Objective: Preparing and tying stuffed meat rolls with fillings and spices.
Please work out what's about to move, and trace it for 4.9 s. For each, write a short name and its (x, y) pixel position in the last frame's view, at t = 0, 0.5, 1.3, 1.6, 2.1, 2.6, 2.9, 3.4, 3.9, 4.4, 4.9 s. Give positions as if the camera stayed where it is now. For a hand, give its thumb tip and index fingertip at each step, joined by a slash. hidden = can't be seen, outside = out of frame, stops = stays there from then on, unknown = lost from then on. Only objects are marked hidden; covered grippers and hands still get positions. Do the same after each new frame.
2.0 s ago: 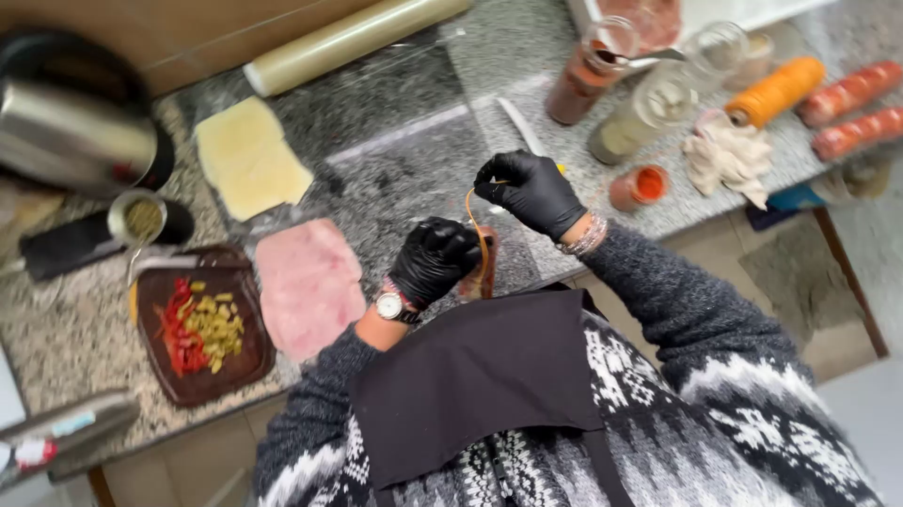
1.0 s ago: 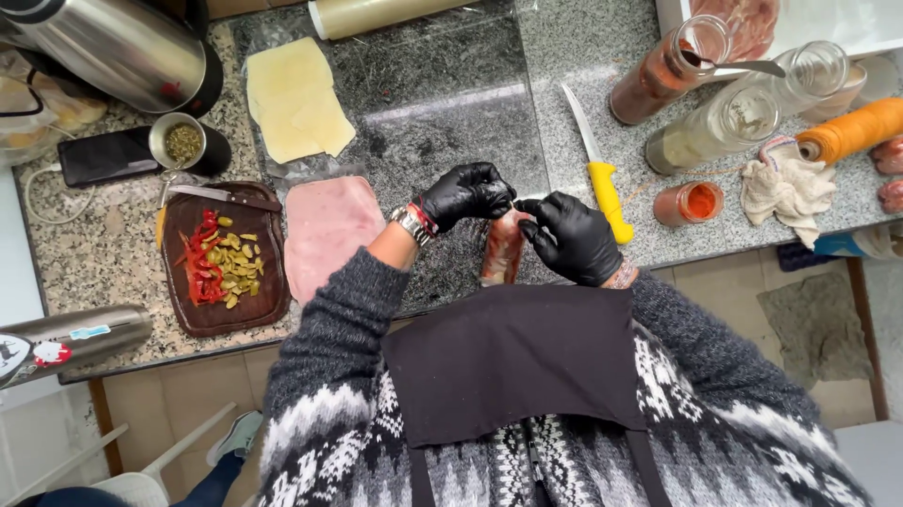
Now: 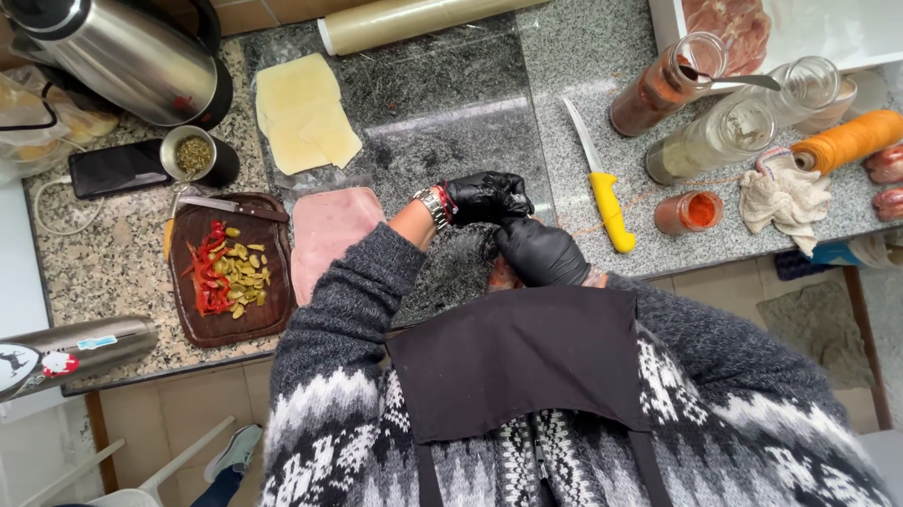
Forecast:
stuffed meat roll: (502, 272) (517, 253) (523, 255) (507, 251) (512, 253) (523, 256) (525, 259) stops
left hand: (517, 200)/(521, 192) (531, 191)/(532, 195) (548, 202)/(551, 199) (513, 179)/(517, 185) (532, 208)/(535, 205) (538, 194)/(546, 192) (549, 193)/(553, 185) (549, 197)/(552, 189) (556, 208)/(562, 199) (537, 210)/(553, 217) (527, 227)/(541, 227)
right hand: (514, 238)/(509, 227) (554, 238)/(548, 239) (549, 214)/(547, 216) (529, 243)/(532, 242) (560, 211)/(560, 196) (558, 207)/(557, 202) (547, 215)/(549, 212) (550, 227)/(549, 227) (558, 215)/(550, 217) (565, 226)/(563, 213) (558, 220)/(565, 213)

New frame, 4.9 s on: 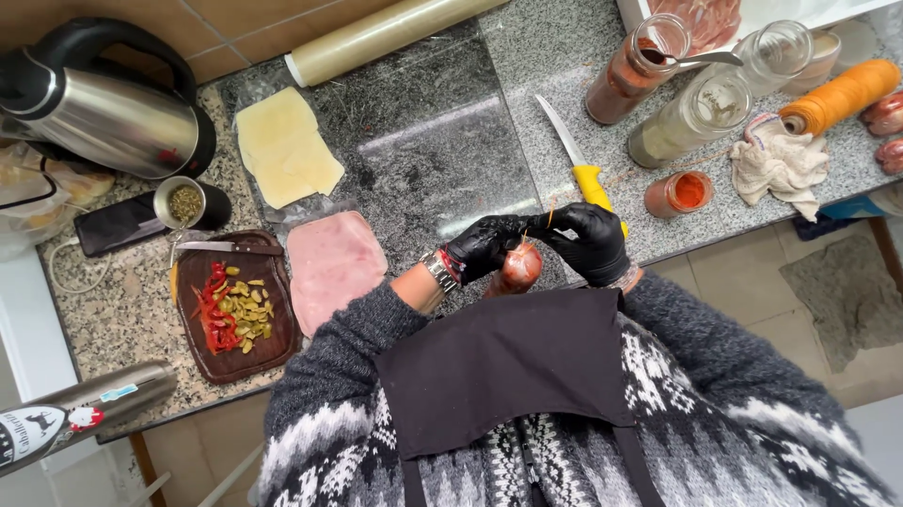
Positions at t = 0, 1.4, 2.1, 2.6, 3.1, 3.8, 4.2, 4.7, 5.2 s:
stuffed meat roll: (518, 270) (494, 256) stops
left hand: (510, 234)/(525, 231) (486, 206)/(484, 183) (472, 230)/(481, 225) (494, 232)/(493, 172) (494, 241)/(493, 164) (508, 234)/(519, 178) (495, 237)/(491, 150) (498, 232)/(501, 150) (493, 236)/(504, 161)
right hand: (535, 227)/(540, 219) (519, 198)/(521, 213) (478, 229)/(499, 212) (542, 207)/(556, 189) (519, 204)/(510, 196) (523, 175)/(516, 181) (563, 153)/(579, 158) (629, 166)/(652, 168) (755, 160)/(766, 162)

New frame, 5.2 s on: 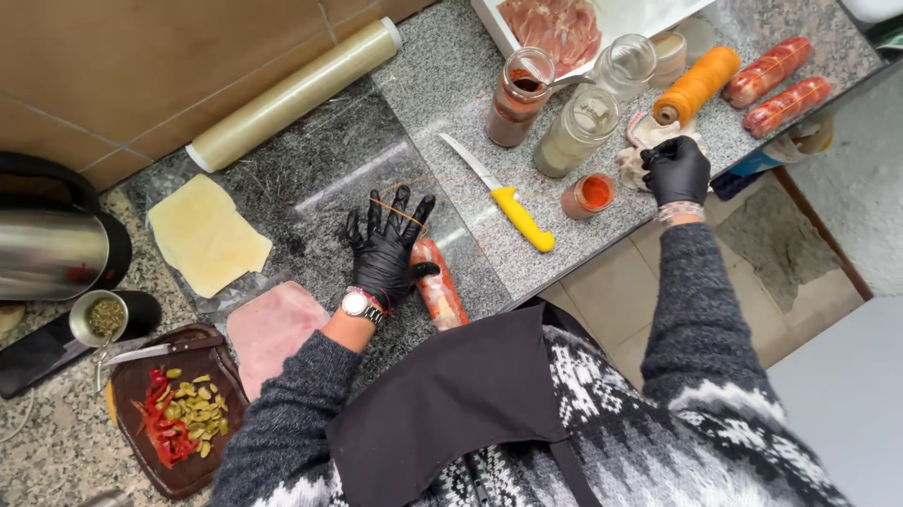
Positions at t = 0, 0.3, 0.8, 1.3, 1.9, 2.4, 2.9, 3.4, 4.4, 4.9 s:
stuffed meat roll: (439, 286) (437, 280) (415, 291) (413, 308) (424, 312) (431, 302) (445, 297) (441, 281) (432, 291) (431, 293)
orange twine spool: (697, 86) (697, 86) (697, 86) (697, 86) (691, 130) (790, 176) (534, 201) (540, 178) (535, 195) (535, 195)
crumpled off-white cloth: (646, 145) (686, 142) (758, 153) (769, 151) (726, 136) stops
left hand: (435, 268)/(427, 198) (433, 265)/(423, 200) (408, 283)/(395, 209) (410, 292)/(395, 221) (408, 277)/(411, 233) (406, 270)/(407, 215) (453, 273)/(422, 210) (446, 259)/(435, 206) (423, 263)/(416, 216) (421, 234)/(403, 231)
right hand: (652, 149)/(662, 149) (620, 167)/(651, 135) (728, 173)/(745, 152) (705, 152)/(730, 142) (706, 135)/(682, 150) (839, 226)/(796, 152) (538, 241)/(569, 219) (495, 215)/(497, 182) (424, 248)/(424, 226) (414, 263)/(434, 248)

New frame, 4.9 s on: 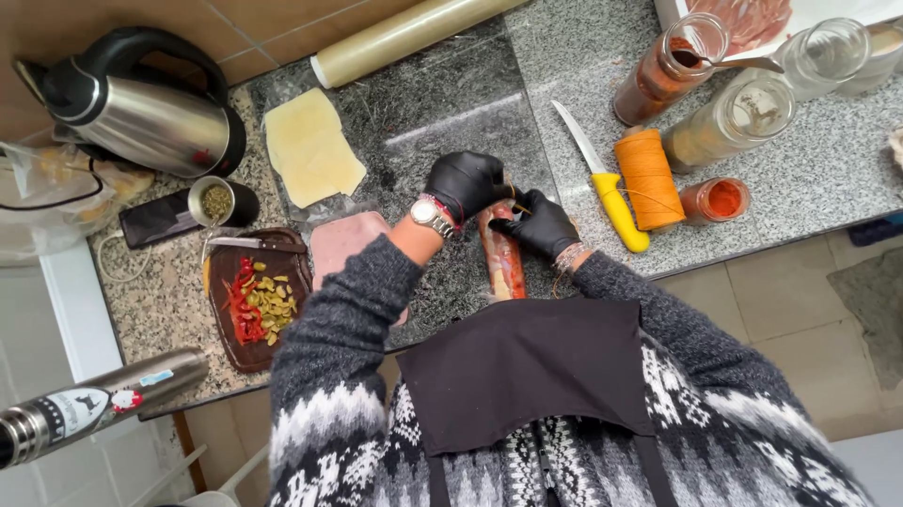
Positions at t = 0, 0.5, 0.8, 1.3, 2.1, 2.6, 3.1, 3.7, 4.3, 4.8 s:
stuffed meat roll: (504, 256) (506, 267) (504, 265) (502, 265) (505, 266) (521, 236) (511, 264) stops
left hand: (511, 193)/(494, 186) (508, 226)/(494, 219) (500, 235)/(507, 227) (511, 252)/(500, 210) (518, 248)/(516, 213) (519, 256)/(523, 218) (526, 247)/(525, 212) (520, 251)/(516, 213) (506, 254)/(502, 225) (507, 249)/(505, 245)
right hand: (495, 221)/(517, 211) (492, 246)/(504, 217) (499, 262)/(506, 221) (537, 251)/(536, 246) (545, 224)/(542, 222) (478, 259)/(468, 228) (535, 245)/(537, 225) (531, 241)/(531, 238) (526, 244)/(524, 236) (522, 231)/(516, 225)

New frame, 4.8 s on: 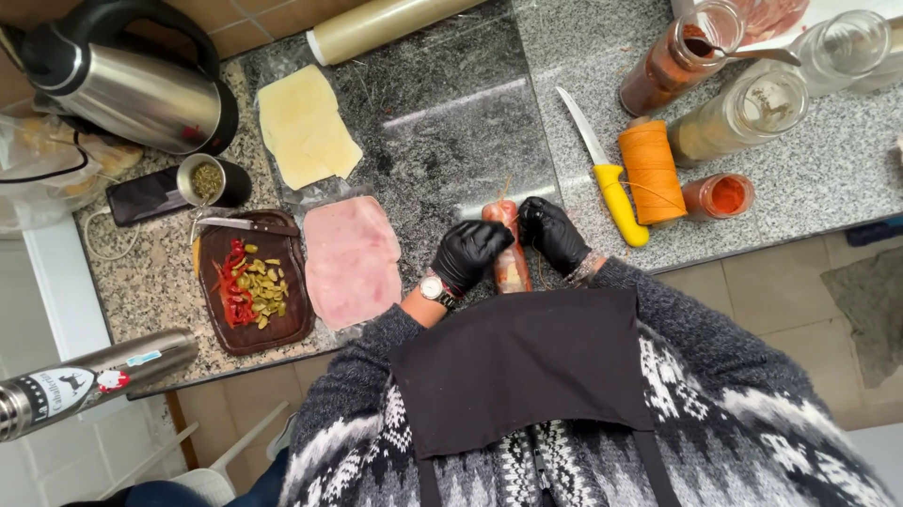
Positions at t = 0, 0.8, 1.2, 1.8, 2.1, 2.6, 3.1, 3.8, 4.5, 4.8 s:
left hand: (509, 236)/(506, 232) (499, 208)/(501, 196) (509, 227)/(509, 207) (508, 222)/(511, 206) (506, 235)/(520, 230) (526, 185)/(497, 135) (510, 222)/(505, 213) (520, 269)/(486, 196) (512, 261)/(486, 236) (528, 263)/(524, 209)
right hand: (523, 218)/(517, 212) (517, 219)/(514, 215) (522, 214)/(523, 210) (478, 243)/(476, 228) (551, 220)/(561, 212) (537, 267)/(529, 250) (544, 171)/(555, 176) (529, 253)/(532, 232) (532, 247)/(529, 221) (546, 249)/(536, 230)

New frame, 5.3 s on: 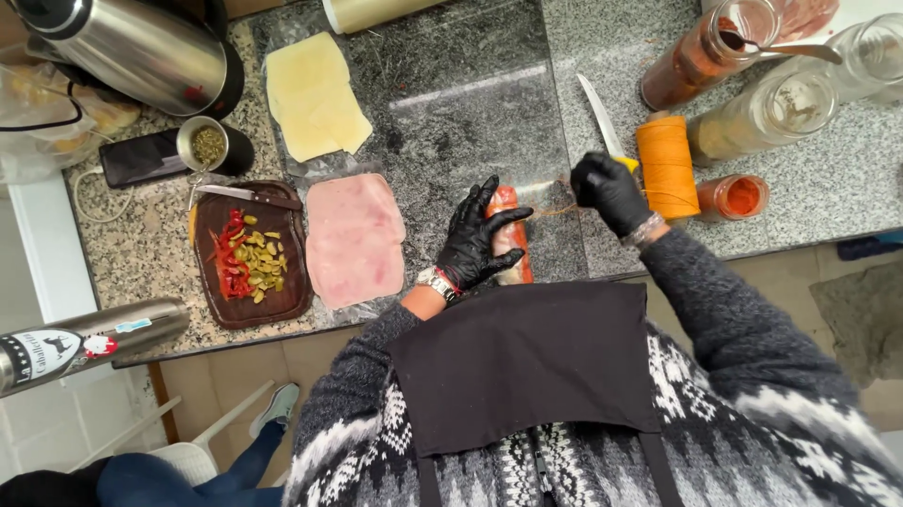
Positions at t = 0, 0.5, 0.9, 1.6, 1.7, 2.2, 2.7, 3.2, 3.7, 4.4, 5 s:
stuffed meat roll: (509, 237) (511, 209) (511, 231) (513, 240) (513, 240) (518, 249) (512, 246) (514, 224) (519, 223) (516, 225) (512, 227)
left hand: (525, 253)/(529, 208) (529, 258)/(531, 204) (524, 246)/(531, 200) (531, 188)/(547, 175) (504, 157)/(516, 131) (534, 219)/(513, 180) (515, 256)/(520, 215) (517, 253)/(489, 214) (503, 282)/(499, 269) (512, 257)/(507, 244) (520, 238)/(508, 207)
right hand: (585, 172)/(584, 158) (484, 259)/(481, 234) (534, 260)/(523, 244) (557, 164)/(551, 138) (558, 187)/(545, 178) (556, 226)/(562, 216) (530, 245)/(524, 184) (534, 269)/(542, 225) (527, 263)/(541, 229) (526, 253)/(539, 232) (538, 253)/(526, 239)

